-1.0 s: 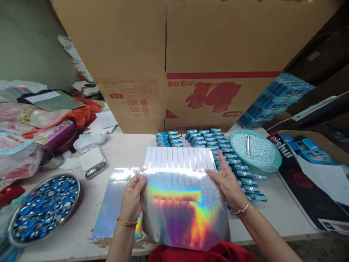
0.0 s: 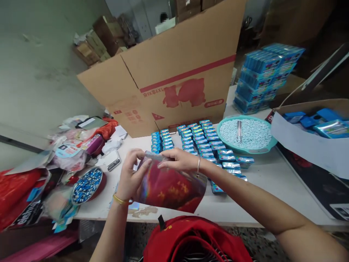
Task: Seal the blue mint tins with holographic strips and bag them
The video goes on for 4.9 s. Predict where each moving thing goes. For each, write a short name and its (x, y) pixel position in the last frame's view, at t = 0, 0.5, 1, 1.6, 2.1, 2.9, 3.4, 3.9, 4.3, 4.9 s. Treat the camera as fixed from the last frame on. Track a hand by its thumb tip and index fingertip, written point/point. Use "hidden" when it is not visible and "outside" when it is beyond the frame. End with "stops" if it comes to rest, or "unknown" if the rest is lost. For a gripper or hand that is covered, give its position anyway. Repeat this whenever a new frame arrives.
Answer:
holographic sticker sheet: (169, 182) (167, 160) (157, 154) (162, 158) (158, 157) (161, 154) (161, 154) (161, 154) (161, 154) (161, 159)
holographic strip: hidden hidden hidden hidden hidden (171, 173) (172, 178) stops
left hand: (151, 162)/(147, 158) (145, 139)/(141, 146) (142, 145)/(141, 146) (164, 144)/(164, 143) (168, 143)/(170, 143) (168, 170)/(165, 174) (168, 178)/(167, 180) (168, 178)/(162, 175) (162, 161)/(161, 160) (167, 145)/(169, 145)
right hand: (157, 169)/(160, 168) (176, 147)/(184, 151) (163, 138)/(168, 140) (168, 140)/(170, 143) (167, 139)/(171, 143) (174, 169)/(176, 176) (176, 176)/(178, 179) (177, 179)/(178, 179) (175, 162)/(174, 162) (170, 144)/(172, 145)

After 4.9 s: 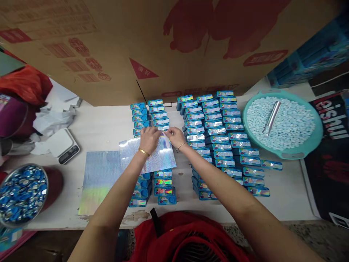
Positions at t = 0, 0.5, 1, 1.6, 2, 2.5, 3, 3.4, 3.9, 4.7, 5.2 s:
holographic sticker sheet: (148, 155) (149, 154) (151, 157) (151, 157) (151, 157) (147, 156) (206, 146) (234, 149) stops
row of blue mint tins: (160, 124) (160, 124) (160, 124) (160, 124) (160, 124) (160, 124) (160, 124) (163, 151) (163, 150) (179, 150) (200, 133)
holographic strip: hidden (169, 178) (176, 211) (175, 199) (172, 197) (169, 199) (169, 199) hidden hidden hidden hidden
left hand: (160, 135)/(163, 134) (166, 180)/(164, 181) (170, 211)/(167, 211) (169, 202)/(168, 204) (168, 202)/(158, 198) (132, 167)/(118, 163) (172, 203)/(163, 175) (179, 191)/(166, 171) (177, 183)/(166, 164) (194, 180)/(185, 162) (230, 132)/(237, 120)
right hand: (165, 132)/(168, 135) (169, 137)/(172, 132) (183, 214)/(186, 217) (182, 199)/(182, 201) (181, 208)/(175, 204) (168, 147)/(176, 138) (240, 136)/(243, 138) (171, 142)/(171, 127) (150, 120)/(148, 110) (181, 122)/(183, 109) (256, 143)/(258, 131)

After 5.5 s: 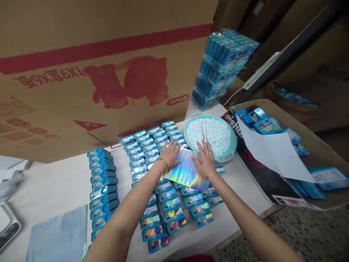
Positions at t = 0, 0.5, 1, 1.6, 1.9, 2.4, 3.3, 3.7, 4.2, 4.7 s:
holographic sticker sheet: (184, 169) (168, 193) (141, 204) (125, 191) (125, 192) (127, 192) (124, 199) (124, 199) (124, 199) (126, 195)
holographic strip: hidden hidden hidden hidden hidden (124, 181) (95, 160) (99, 155) (101, 158) (97, 157)
left hand: (180, 163)/(181, 146) (159, 176)/(157, 179) (136, 186)/(137, 179) (124, 169)/(126, 165) (126, 169)/(130, 168) (120, 181)/(118, 184) (88, 160)/(87, 165) (93, 157)/(92, 159) (98, 158)/(82, 159) (127, 171)/(127, 169)
right hand: (193, 156)/(197, 143) (185, 170)/(187, 169) (146, 175)/(150, 177) (132, 164)/(136, 168) (133, 164)/(137, 168) (138, 164)/(137, 167) (97, 156)/(103, 160) (105, 153)/(106, 156) (108, 159)/(105, 158) (131, 164)/(129, 157)

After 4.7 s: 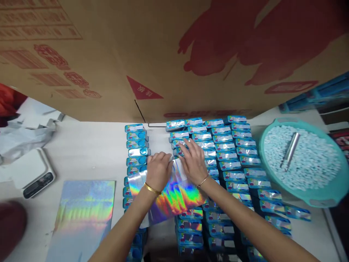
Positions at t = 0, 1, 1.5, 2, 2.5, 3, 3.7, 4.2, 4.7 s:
holographic strip: hidden (147, 146) (140, 136) stops
holographic strip: hidden hidden hidden hidden hidden (179, 198) (139, 146) stops
left hand: (173, 161)/(172, 158) (141, 144)/(136, 147) (133, 135)/(131, 137) unknown
right hand: (182, 155)/(179, 144) (157, 145)/(158, 151) (149, 135)/(149, 140) (148, 144)/(142, 140) (179, 162)/(173, 149) (179, 162)/(175, 148) (152, 136)/(152, 144) (149, 142)/(150, 147) (149, 145)/(148, 147)

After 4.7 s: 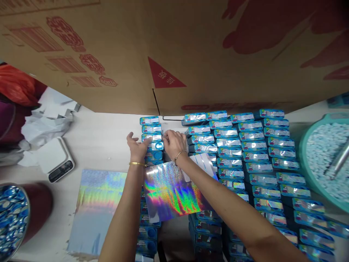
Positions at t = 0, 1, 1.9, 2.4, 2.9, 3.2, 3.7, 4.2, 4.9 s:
holographic sticker sheet: (181, 188) (183, 193) (177, 193) (177, 193) (177, 200) (180, 199) (183, 201) stops
holographic strip: hidden hidden hidden hidden hidden hidden (169, 175) (158, 156) (155, 157)
left hand: (151, 138)/(135, 132) (183, 179)/(187, 176) (148, 146)/(145, 148) (149, 145)/(133, 139) (168, 176)/(170, 169) (169, 178)/(174, 173) (155, 179)/(149, 181) (150, 156)/(148, 158) (151, 157)/(138, 148)
right hand: (164, 138)/(163, 140) (185, 160)/(185, 162) (164, 145)/(164, 150) (164, 151)/(159, 149) (173, 168)/(175, 171) (177, 167)/(178, 169) (176, 176)/(173, 169) (166, 155)/(167, 160) (168, 164)/(169, 169)

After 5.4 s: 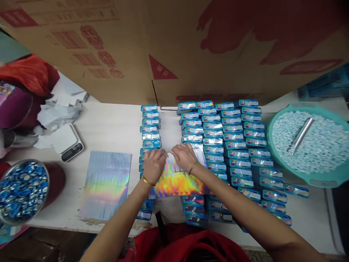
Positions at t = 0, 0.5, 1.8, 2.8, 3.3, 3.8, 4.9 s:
holographic sticker sheet: (176, 173) (186, 181) (186, 180) (208, 191) (218, 177) (222, 180) (222, 180)
holographic strip: hidden (173, 182) (154, 145) stops
holographic strip: hidden hidden hidden hidden (206, 194) (161, 171) (154, 152)
left hand: (165, 157)/(168, 154) (165, 178)/(163, 179) (151, 144)/(138, 138) (184, 174)/(185, 172) (204, 193)/(204, 191) (156, 170)/(152, 173) (151, 152)/(135, 144)
right hand: (171, 152)/(173, 156) (174, 159)/(173, 154) (161, 150)/(158, 150) (191, 170)/(192, 174) (206, 160)/(204, 156) (166, 169)/(168, 175) (165, 161)/(160, 157)

